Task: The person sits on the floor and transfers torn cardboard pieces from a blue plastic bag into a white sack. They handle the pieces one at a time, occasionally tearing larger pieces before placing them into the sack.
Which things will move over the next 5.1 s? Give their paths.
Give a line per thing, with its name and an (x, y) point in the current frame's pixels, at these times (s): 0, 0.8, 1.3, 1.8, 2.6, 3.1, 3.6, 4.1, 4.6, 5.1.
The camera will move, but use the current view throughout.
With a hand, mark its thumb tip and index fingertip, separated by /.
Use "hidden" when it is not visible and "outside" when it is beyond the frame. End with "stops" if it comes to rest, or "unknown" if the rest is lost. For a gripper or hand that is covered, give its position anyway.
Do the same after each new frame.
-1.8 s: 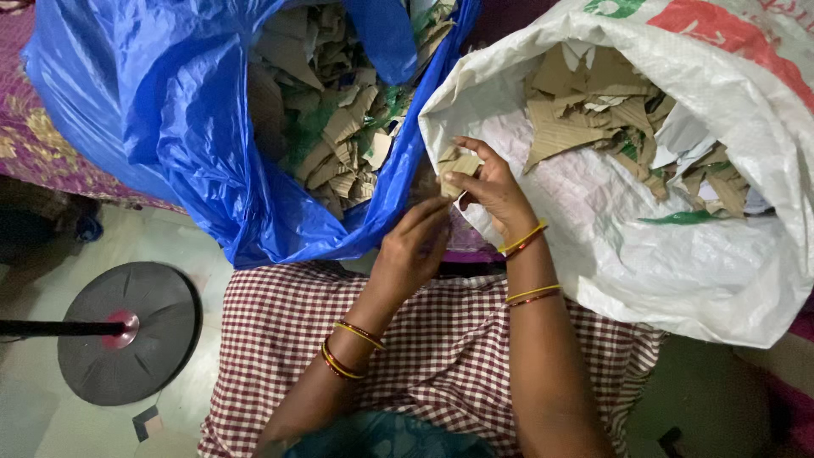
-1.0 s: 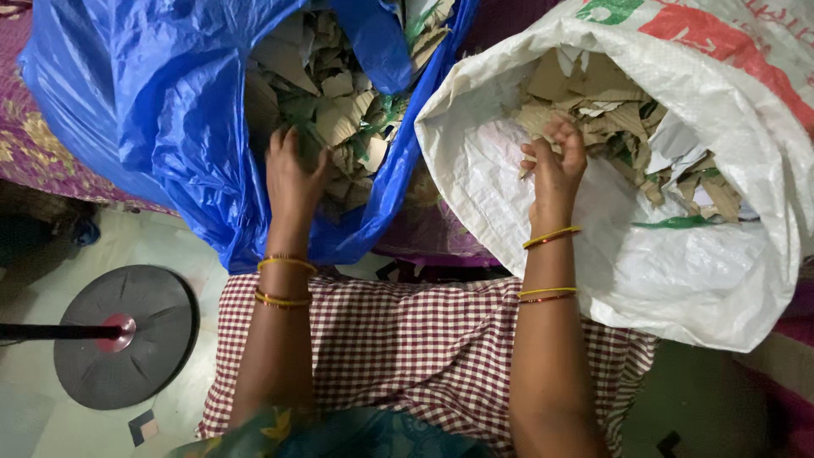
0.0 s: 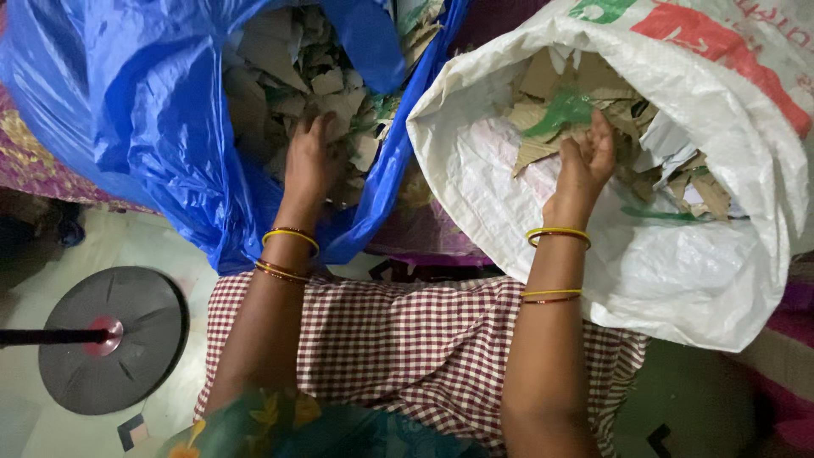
triangular cardboard scrap: (338, 108) (316, 109) (538, 103) hidden hidden hidden hidden hidden hidden hidden
flat brown cardboard scrap: (293, 156) (293, 156) (293, 156) (300, 148) (453, 170) (524, 118) (524, 118) (524, 118) hidden hidden
long cardboard scrap: hidden hidden hidden hidden (308, 150) (306, 142) (312, 137) (390, 140) (542, 114) (557, 110)
left hand: (342, 148)/(330, 112) (288, 120)/(293, 118) (356, 173)/(348, 158) (317, 157)/(301, 146) (426, 221)/(416, 193) (348, 167)/(333, 143) (313, 151)/(311, 150) (348, 175)/(354, 174) (322, 170)/(312, 150) (293, 150)/(289, 151)
right hand: (565, 138)/(599, 110) (521, 125)/(519, 116) (557, 125)/(576, 110) (542, 131)/(537, 124) (469, 174)/(465, 153) (547, 132)/(550, 120) (541, 133)/(538, 124) (470, 153)/(462, 141) (570, 129)/(580, 114) (528, 132)/(524, 125)

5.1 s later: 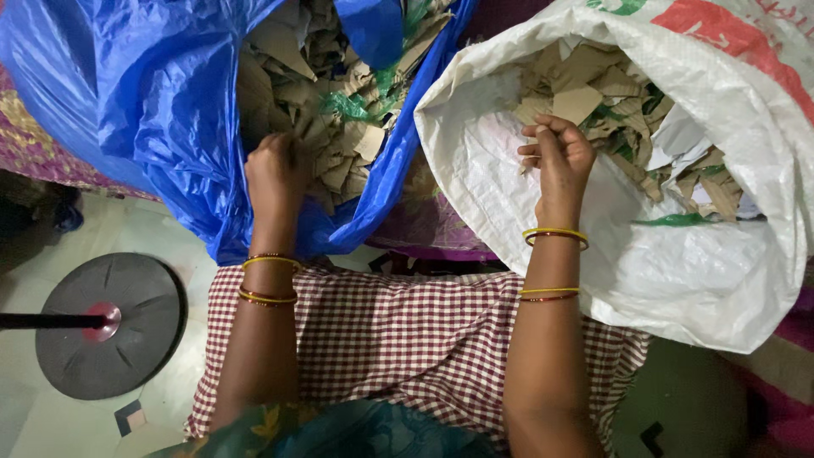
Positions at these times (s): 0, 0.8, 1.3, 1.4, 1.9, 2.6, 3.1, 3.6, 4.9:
tapered cardboard strip: (303, 130) (521, 102) (527, 95) stops
curved pointed cardboard offcut: hidden (304, 137) (311, 129) (313, 133) (355, 138) (565, 83) stops
blue plastic bag: (173, 107) (173, 107) (173, 107) (173, 107) (173, 107) (173, 107) (166, 105) (145, 87) (135, 81)
left hand: (298, 141)/(293, 141) (363, 170)/(360, 160) (323, 152)/(301, 131) (320, 151)/(302, 131) (351, 160)/(352, 157) (321, 163)/(312, 145) (252, 151)/(211, 130) (260, 96)/(218, 71) (146, 70)/(127, 79)
right hand: (542, 128)/(537, 121) (539, 126)/(543, 122) (538, 128)/(531, 120) (537, 129)/(530, 120) (497, 139)/(490, 132) (596, 137)/(624, 125) (572, 129)/(580, 111) (566, 128)/(571, 112) (535, 130)/(536, 116)

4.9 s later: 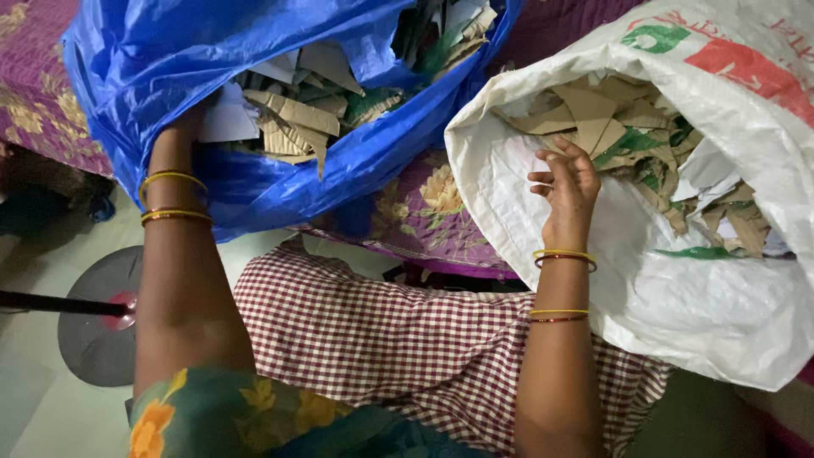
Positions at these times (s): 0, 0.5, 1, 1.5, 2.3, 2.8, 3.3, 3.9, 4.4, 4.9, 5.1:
blue plastic bag: (172, 70) (174, 78) (217, 81) (207, 94) stops
brown cardboard scrap: hidden hidden hidden (306, 172) (282, 150) (424, 202) (647, 129) stops
large fan-shaped paper plate piece: hidden hidden hidden (340, 88) (333, 110) (333, 110) (333, 110) (333, 110) (342, 120) (346, 119) (363, 116)
left hand: (183, 60)/(165, 67) (179, 83)/(165, 95) (272, 124)/(266, 133) (378, 160)/(332, 116) (300, 178)/(251, 120) (421, 243)/(420, 174) (386, 195)/(344, 148) (333, 183)/(321, 158) (329, 179)/(339, 173) (343, 168)/(347, 169) (360, 181)/(362, 178)
right hand: (553, 156)/(556, 142) (544, 157)/(547, 142) (530, 158)/(531, 143) (486, 175)/(484, 163) (478, 173)/(477, 161) (432, 215)/(426, 212) (604, 158)/(619, 146) (540, 159)/(538, 149) (530, 160)/(526, 151) (518, 162)/(513, 153) (487, 171)/(482, 159)

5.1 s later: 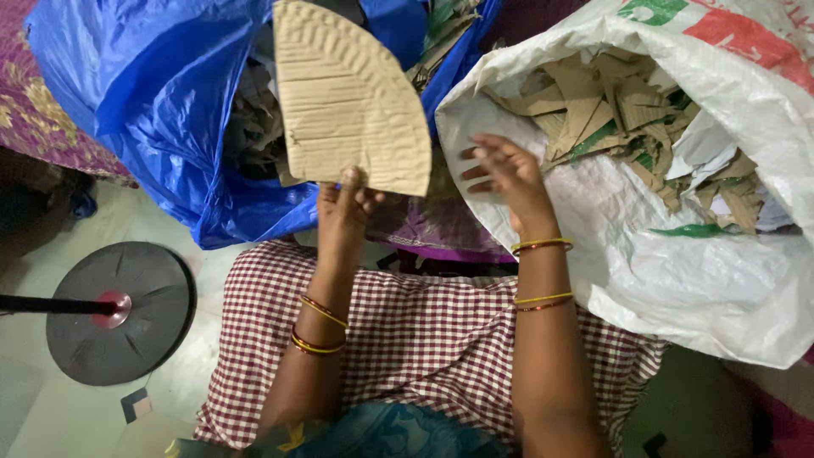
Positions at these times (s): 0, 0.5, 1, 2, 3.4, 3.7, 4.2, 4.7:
large fan-shaped paper plate piece: (348, 104) (521, 169) (515, 179) (534, 172) (621, 63) stops
left hand: (350, 172)/(352, 170) (425, 242)/(434, 220) (429, 234)/(434, 213) (444, 213)/(446, 192) (359, 147)/(344, 125) (342, 148)/(335, 132) (359, 164)/(344, 141) (361, 166)/(346, 141)
right hand: (480, 154)/(474, 142) (571, 200)/(567, 202) (571, 167)/(606, 150) (576, 179)/(576, 184) (540, 131)/(537, 125) (537, 132)/(534, 124) (530, 133)/(526, 127) (527, 134)/(523, 129)

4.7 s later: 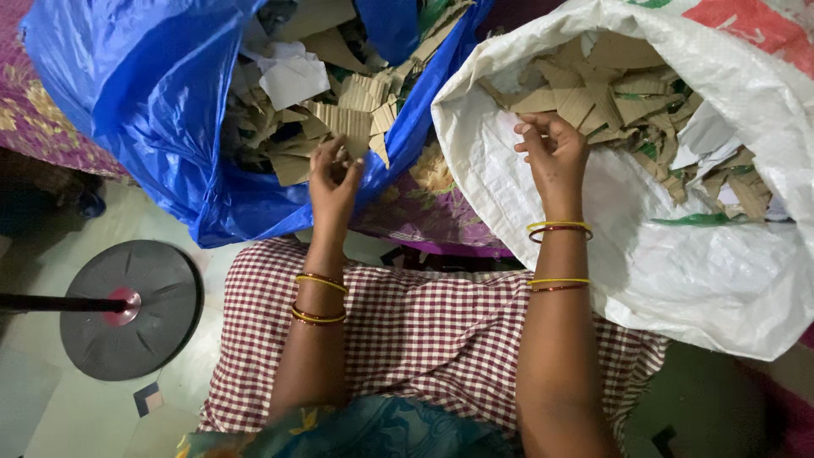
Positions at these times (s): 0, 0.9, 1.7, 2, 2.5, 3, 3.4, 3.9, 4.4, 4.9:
ribbed cardboard scrap: (343, 126) (562, 98) (566, 80) (566, 80) hidden hidden hidden hidden hidden hidden
corrugated cardboard scrap: (364, 94) (364, 94) (361, 98) (353, 99) (472, 168) (611, 65) (611, 65) hidden hidden hidden
white paper piece: (293, 76) (293, 76) (293, 76) (293, 76) (293, 76) (293, 76) (293, 76) (301, 80) (394, 74) hidden
left hand: (360, 162)/(345, 138) (431, 209)/(427, 174) (362, 146)/(346, 120) (352, 145)/(343, 121) (430, 202)/(431, 179) (242, 186)/(265, 185) (102, 221)/(127, 220) (258, 182)/(263, 185) (298, 175)/(297, 164) (333, 200)/(316, 178)
right hand: (527, 127)/(524, 121) (579, 121)/(588, 114) (560, 118)/(558, 109) (560, 117)/(556, 108) (487, 174)/(487, 174) (543, 123)/(543, 115) (449, 152)/(444, 141) (296, 96)/(265, 50) (383, 93)/(385, 98) (619, 112)/(645, 102)

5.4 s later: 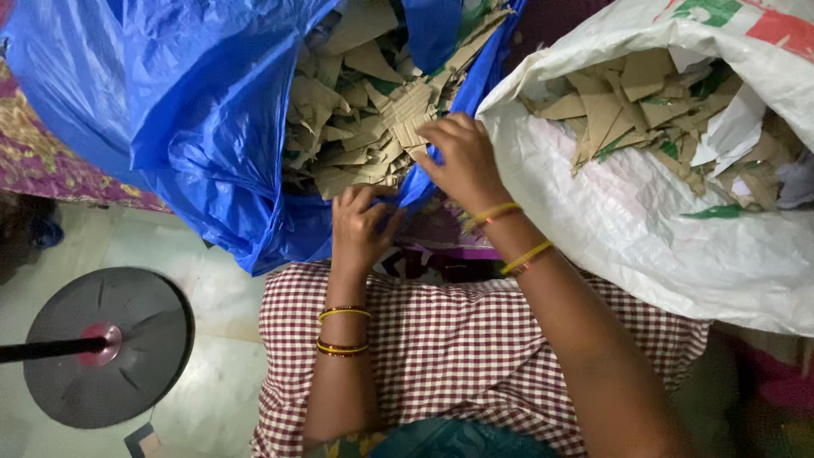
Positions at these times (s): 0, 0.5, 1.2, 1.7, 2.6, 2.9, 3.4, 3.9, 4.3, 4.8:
square ribbed cardboard scrap: (410, 127) (470, 119) hidden hidden hidden hidden hidden hidden hidden hidden
angular corrugated cardboard offcut: hidden hidden hidden (393, 107) (393, 107) (398, 109) (452, 148) hidden hidden hidden
right hand: (418, 154)/(420, 134) (470, 119)/(479, 130) (417, 170)/(418, 143) (447, 120)/(442, 116) (547, 146)/(545, 139) (421, 137)/(410, 113) (459, 140)/(454, 129) (643, 126)/(669, 109) (457, 155)/(451, 146) (379, 127)/(374, 122)

